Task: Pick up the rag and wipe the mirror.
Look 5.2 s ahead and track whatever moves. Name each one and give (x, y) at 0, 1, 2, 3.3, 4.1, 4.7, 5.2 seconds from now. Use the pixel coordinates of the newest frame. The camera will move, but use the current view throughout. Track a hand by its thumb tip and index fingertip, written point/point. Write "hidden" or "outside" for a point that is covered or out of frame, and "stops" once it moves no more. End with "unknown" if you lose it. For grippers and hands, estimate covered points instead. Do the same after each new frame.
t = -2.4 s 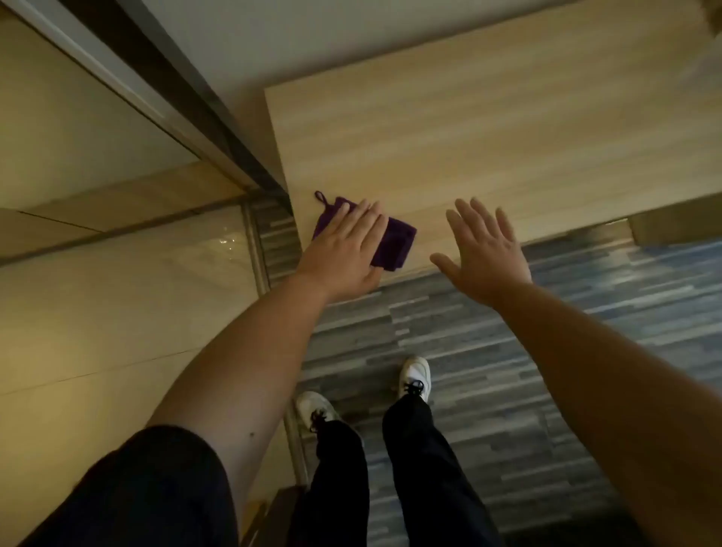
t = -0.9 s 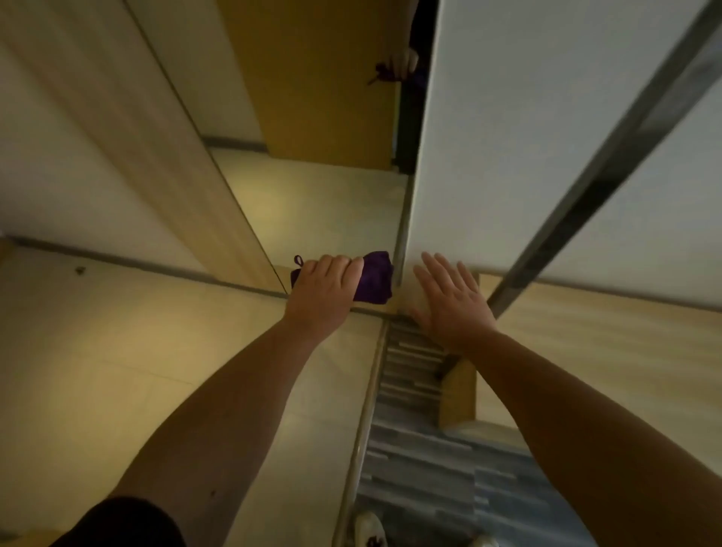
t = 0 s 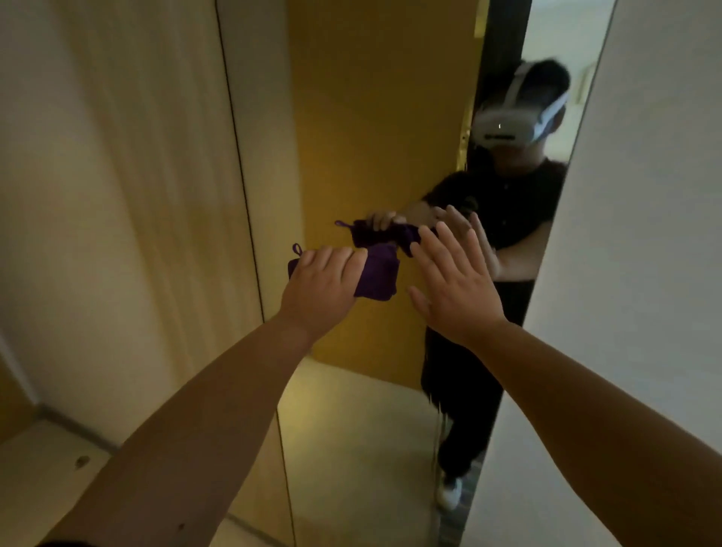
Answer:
purple cloth rag: (347, 273) outside (299, 165) (368, 83) outside (417, 195) outside
left hand: (350, 273)/(354, 250) outside (313, 196)/(309, 139) (392, 115)/(394, 52) outside (432, 229)/(452, 176) (477, 3)/outside
right hand: (408, 285)/(418, 247) (355, 30)/outside (366, 34)/outside (481, 18)/outside (517, 43)/outside (532, 24)/outside outside

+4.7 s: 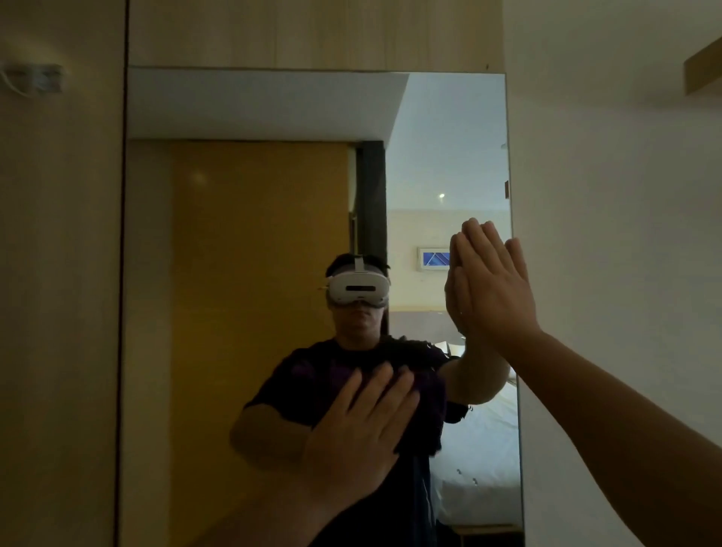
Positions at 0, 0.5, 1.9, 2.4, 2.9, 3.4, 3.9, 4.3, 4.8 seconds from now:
purple cloth rag: (372, 408) (403, 241) (361, 429) (177, 455) (199, 399) outside (271, 378) (283, 525) outside
left hand: (396, 448)/(408, 385) (414, 246)/(423, 219) (370, 423)/(384, 401) (182, 452)/(204, 422) (228, 424)/(224, 371) outside (274, 387)/(284, 354) (306, 542)/(316, 496) outside
right hand: (461, 264)/(462, 236) (524, 247)/(527, 219) (486, 323)/(484, 287) (306, 464)/(314, 413) (292, 462)/(302, 418) (296, 460)/(304, 419) (389, 457)/(400, 412) (390, 456)/(398, 417) (394, 460)/(401, 417)

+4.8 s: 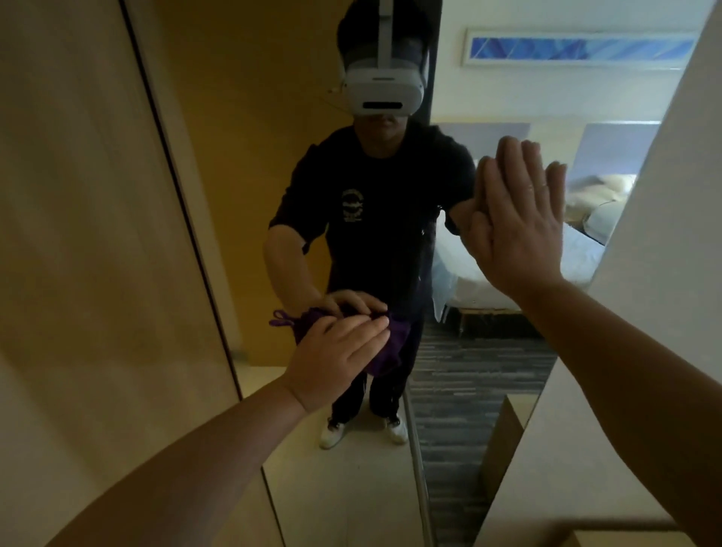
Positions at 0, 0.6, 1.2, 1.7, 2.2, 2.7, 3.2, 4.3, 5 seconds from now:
purple cloth rag: (352, 343) (437, 186) (424, 327) (529, 144) (457, 349) (603, 35) (510, 362) (289, 426) (278, 399)
left hand: (363, 334)/(385, 320) (458, 217)/(479, 160) (447, 319)/(459, 310) (549, 173)/(577, 110) (477, 355)/(496, 339) (626, 72)/outside (523, 379)/(544, 353) (292, 425)/(313, 405) (281, 396)/(291, 384)
right hand: (478, 201)/(495, 153) (516, 203)/(538, 158) (565, 218)/(579, 174) (631, 191)/(647, 148) (629, 195)/(646, 151) (661, 167)/(688, 118) (644, 198)/(673, 157) (411, 381)/(412, 342) (371, 373)/(379, 340)

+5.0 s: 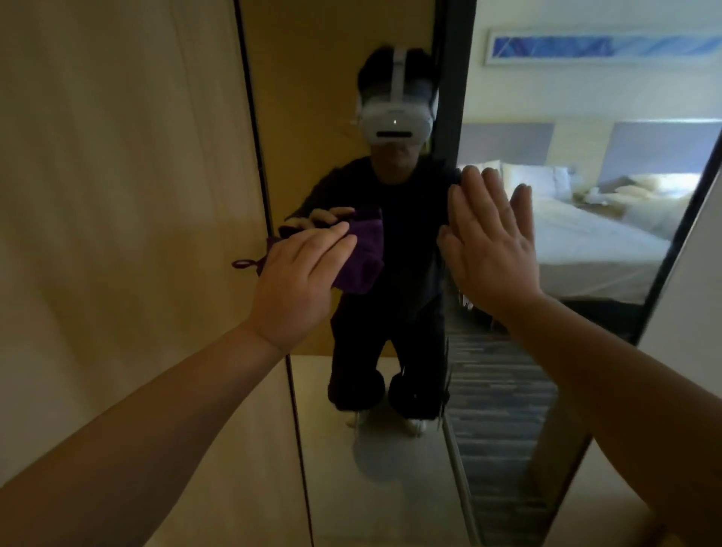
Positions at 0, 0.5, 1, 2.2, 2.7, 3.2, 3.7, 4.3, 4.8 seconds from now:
purple cloth rag: (327, 257) (329, 247) (352, 193) (432, 212) (420, 423) (486, 126) (469, 382) (490, 331) (556, 196)
left hand: (329, 258)/(346, 233) (345, 255)/(345, 225) (383, 222)/(386, 168) (456, 242)/(469, 189) (430, 432)/(448, 412) (506, 148)/(521, 84) (479, 401)/(503, 372) (495, 337)/(515, 307) (580, 227)/(595, 169)
right hand: (449, 228)/(460, 182) (445, 229)/(464, 179) (447, 231)/(466, 183) (518, 257)/(539, 213) (528, 257)/(546, 211) (584, 279)/(613, 236) (593, 279)/(615, 238) (631, 306)/(653, 252) (622, 291)/(642, 251)

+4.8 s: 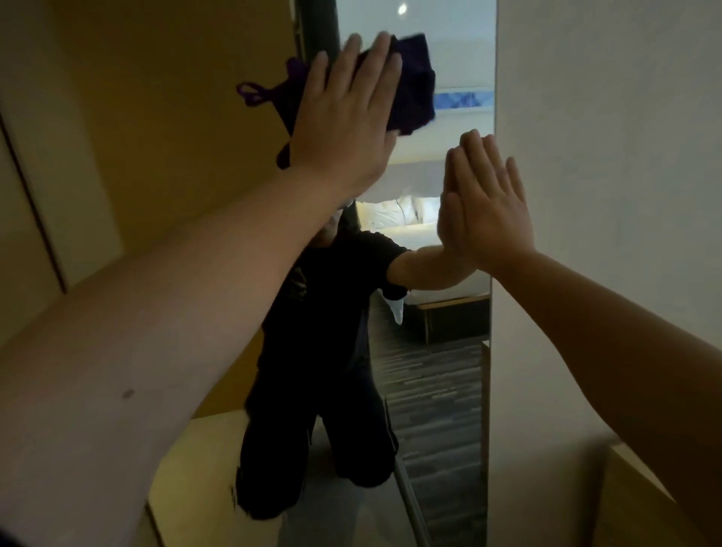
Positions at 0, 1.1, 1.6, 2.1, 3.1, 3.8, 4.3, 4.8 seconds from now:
purple cloth rag: (359, 92) (425, 73) (440, 427) (408, 437) (235, 527) outside (278, 501) outside
left hand: (393, 124)/(385, 57) (435, 93)/(451, 32) (449, 440)/(467, 411) (417, 441)/(432, 417) (244, 529)/(263, 502) outside/(250, 525) (296, 508)/(310, 478) outside
right hand: (453, 188)/(462, 148) (508, 224)/(532, 188) (509, 227)/(532, 191) (499, 230)/(523, 198) (294, 390)/(294, 356) (326, 450)/(323, 406) (350, 449)/(349, 417) (352, 449)/(352, 412)

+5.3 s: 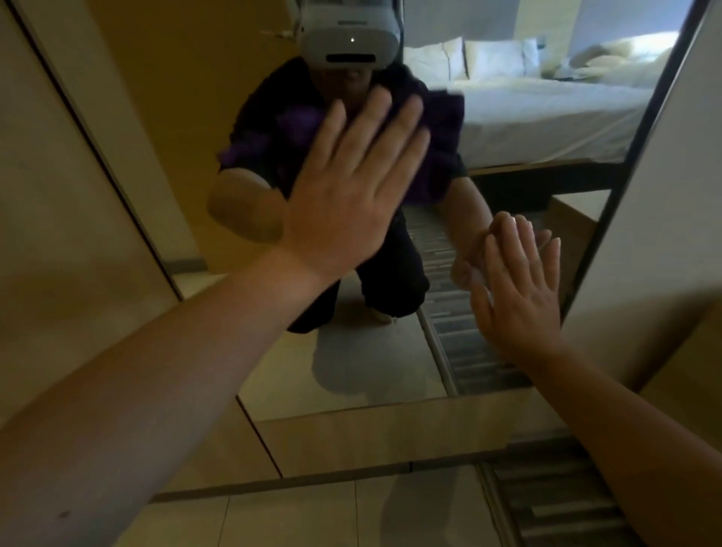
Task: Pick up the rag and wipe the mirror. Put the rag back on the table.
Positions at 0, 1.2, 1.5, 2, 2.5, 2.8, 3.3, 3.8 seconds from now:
purple cloth rag: (372, 152) (476, 121) (452, 287) (429, 401) (570, 104) (518, 322) (461, 415) (514, 434)
left hand: (392, 164)/(418, 119) (494, 134)/(510, 98) (473, 304)/(496, 273) (442, 413)/(462, 397) (605, 115)/(632, 77) (527, 337)/(557, 311) (470, 441)/(472, 433) (526, 417)/(529, 411)
right hand: (478, 276)/(489, 230) (551, 272)/(575, 227) (543, 271)/(576, 230) (545, 270)/(581, 225) (629, 188)/(664, 147) (621, 198)/(655, 160) (621, 198)/(656, 157) (632, 205)/(661, 162)

